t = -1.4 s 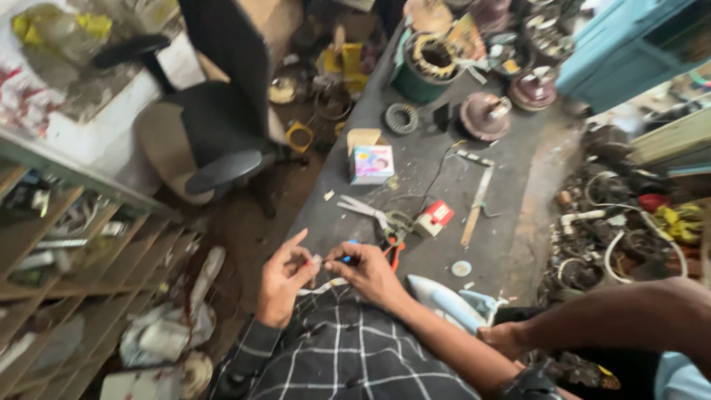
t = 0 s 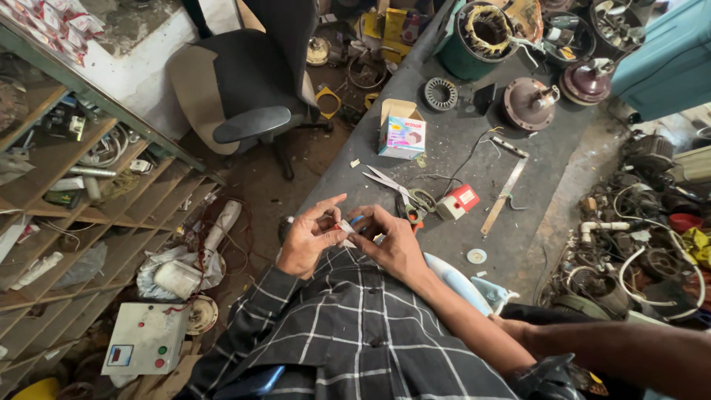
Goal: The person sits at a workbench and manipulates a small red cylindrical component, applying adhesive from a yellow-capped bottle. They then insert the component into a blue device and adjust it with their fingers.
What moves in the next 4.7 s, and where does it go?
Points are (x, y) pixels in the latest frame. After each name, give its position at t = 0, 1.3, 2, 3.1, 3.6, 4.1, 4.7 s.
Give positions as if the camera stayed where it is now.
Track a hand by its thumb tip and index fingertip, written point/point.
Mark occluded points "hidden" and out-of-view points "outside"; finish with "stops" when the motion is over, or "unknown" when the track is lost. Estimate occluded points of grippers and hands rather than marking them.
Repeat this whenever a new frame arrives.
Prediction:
small red cylindrical nozzle: (338, 227) (347, 233) (346, 230) (353, 224) stops
white cloth tape strip: (347, 238) (344, 249) hidden (375, 230) (363, 228) (352, 226) (354, 231)
left hand: (344, 235)/(344, 198) (344, 236)/(347, 198) (343, 237)/(347, 196) (347, 224)/(344, 187) (352, 227)/(352, 186) (348, 220)/(359, 192) (357, 222)/(363, 187)
right hand: (354, 239)/(355, 215) (354, 241)/(355, 218) (355, 242)/(357, 232) (353, 236)/(352, 216) (359, 233)/(358, 220) (364, 227)/(361, 219) (369, 230)/(368, 226)

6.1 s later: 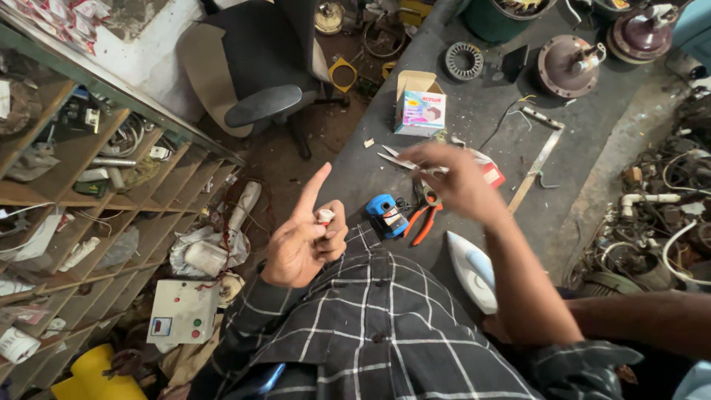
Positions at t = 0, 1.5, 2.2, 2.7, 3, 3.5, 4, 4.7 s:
small red cylindrical nozzle: (324, 217) (348, 186) (300, 135) (344, 150) (358, 158) (358, 144) (353, 133) (350, 113)
white cloth tape strip: (435, 170) (469, 151) stops
left hand: (320, 231)/(328, 166) (347, 190)/(361, 137) (296, 135)/(324, 89) (341, 143)/(372, 116) (355, 152)/(385, 129) (355, 137)/(379, 110) (353, 123)/(370, 83) (354, 107)/(368, 65)
right hand: (419, 180)/(407, 162) (357, 195)/(360, 184) (303, 146)/(316, 133) (351, 156)/(358, 150) (366, 161)/(366, 160) (363, 150)/(366, 147) (370, 154)/(373, 150) (368, 140)/(372, 136)

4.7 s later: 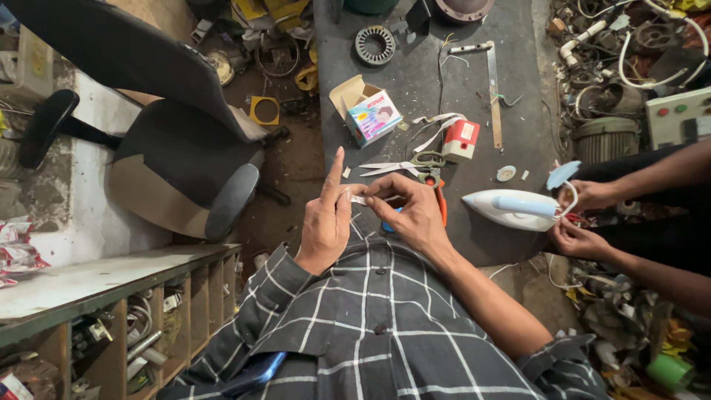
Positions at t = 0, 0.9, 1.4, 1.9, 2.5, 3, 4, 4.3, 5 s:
small red cylindrical nozzle: (348, 198) (350, 190) (352, 203) (361, 205) (375, 195) (375, 192) (376, 185) stops
left hand: (346, 189)/(336, 148) (348, 183)/(327, 138) (352, 178)/(319, 131) (359, 189)/(346, 140) (370, 198)/(361, 152) (373, 196)/(357, 147) (376, 187)/(368, 145) (379, 182)/(380, 141) (378, 184)/(376, 144)
right hand: (371, 201)/(372, 195) (367, 194)/(371, 189) (377, 193)/(365, 184) (370, 213)/(364, 193) (389, 187)/(387, 177) (383, 194)/(385, 171) (383, 192)/(385, 165) (386, 183)/(387, 158) (388, 183)/(386, 164)

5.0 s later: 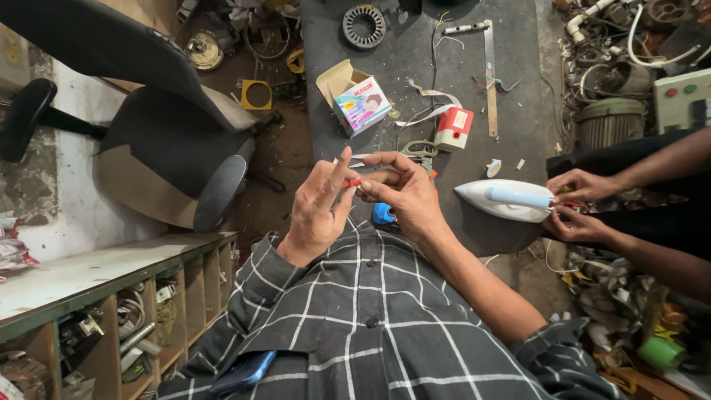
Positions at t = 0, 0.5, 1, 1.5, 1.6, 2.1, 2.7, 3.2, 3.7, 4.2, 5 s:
small red cylindrical nozzle: (352, 182) (350, 186) (358, 180) (357, 177) (357, 179) (347, 175) (343, 182) (353, 191) (355, 193) (349, 194) (349, 197)
left hand: (355, 186)/(348, 148) (357, 190)/(331, 138) (356, 187)/(331, 124) (351, 183)/(332, 130) (353, 184)/(332, 128) (347, 180)/(320, 126) (352, 189)/(348, 141) (353, 199)/(362, 161) (349, 199)/(336, 144) (354, 203)/(341, 144) (358, 202)/(349, 147)
right hand: (368, 183)/(366, 162) (368, 184)/(371, 159) (365, 187)/(368, 151) (364, 182)/(371, 152) (364, 183)/(371, 150) (356, 186)/(366, 140) (360, 189)/(363, 144) (358, 196)/(356, 157) (364, 200)/(364, 159) (363, 203)/(365, 148) (366, 197)/(361, 186)

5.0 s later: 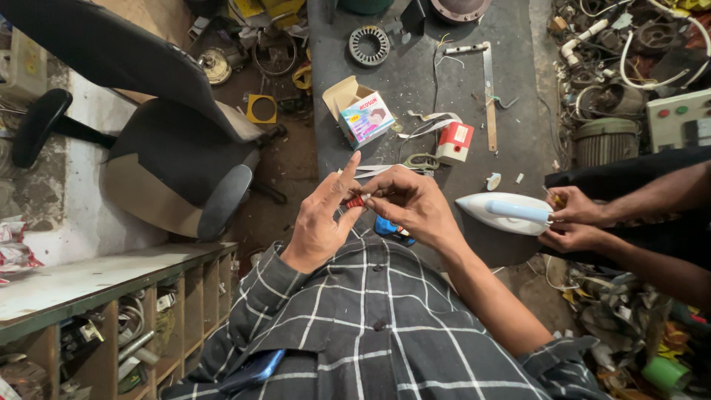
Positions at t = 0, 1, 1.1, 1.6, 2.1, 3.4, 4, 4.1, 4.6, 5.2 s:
small red cylindrical nozzle: (355, 202) (358, 202) (359, 203) (359, 199) (361, 197) (361, 195) (360, 197) (364, 194) (356, 179) (386, 232)
left hand: (364, 207)/(358, 153) (359, 209)/(359, 149) (359, 207)/(359, 149) (360, 203)/(361, 145) (364, 204)/(357, 152) (369, 203)/(354, 147) (368, 204)/(348, 146) (371, 201)/(357, 142) (353, 181)/(367, 145) (371, 234)/(399, 213)
right hand: (372, 203)/(367, 192) (368, 216)/(367, 196) (367, 215)/(367, 197) (370, 211)/(373, 188) (373, 204)/(381, 169) (370, 199)/(387, 165) (372, 214)/(381, 192) (368, 213)/(380, 192) (346, 189)/(363, 175) (381, 225)/(391, 224)

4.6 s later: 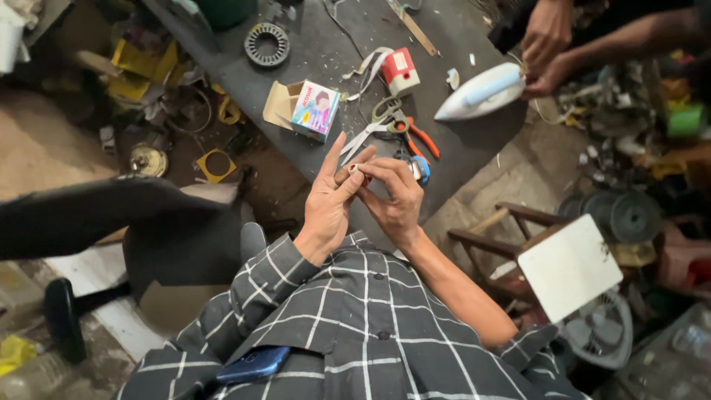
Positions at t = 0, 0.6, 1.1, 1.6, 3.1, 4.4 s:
small red cylindrical nozzle: (357, 170) (405, 190) (416, 172) hidden hidden (402, 177)
blue and black mini pump: (418, 170) (408, 170) (402, 171) (397, 170) (399, 171) (410, 170)
black and grey office chair: (172, 256) (172, 256) (172, 256) (172, 256) (178, 246) (164, 199)
left hand: (357, 174)/(343, 136) (395, 201)/(403, 166) (381, 192)/(374, 180) (377, 187)/(377, 177) (279, 267)/(272, 230) (340, 187)/(346, 153)
right hand: (356, 184)/(362, 164) (398, 188)/(405, 181) (410, 172)/(414, 164) (398, 174)/(403, 171) (396, 175)/(401, 173) (393, 208)/(399, 201)

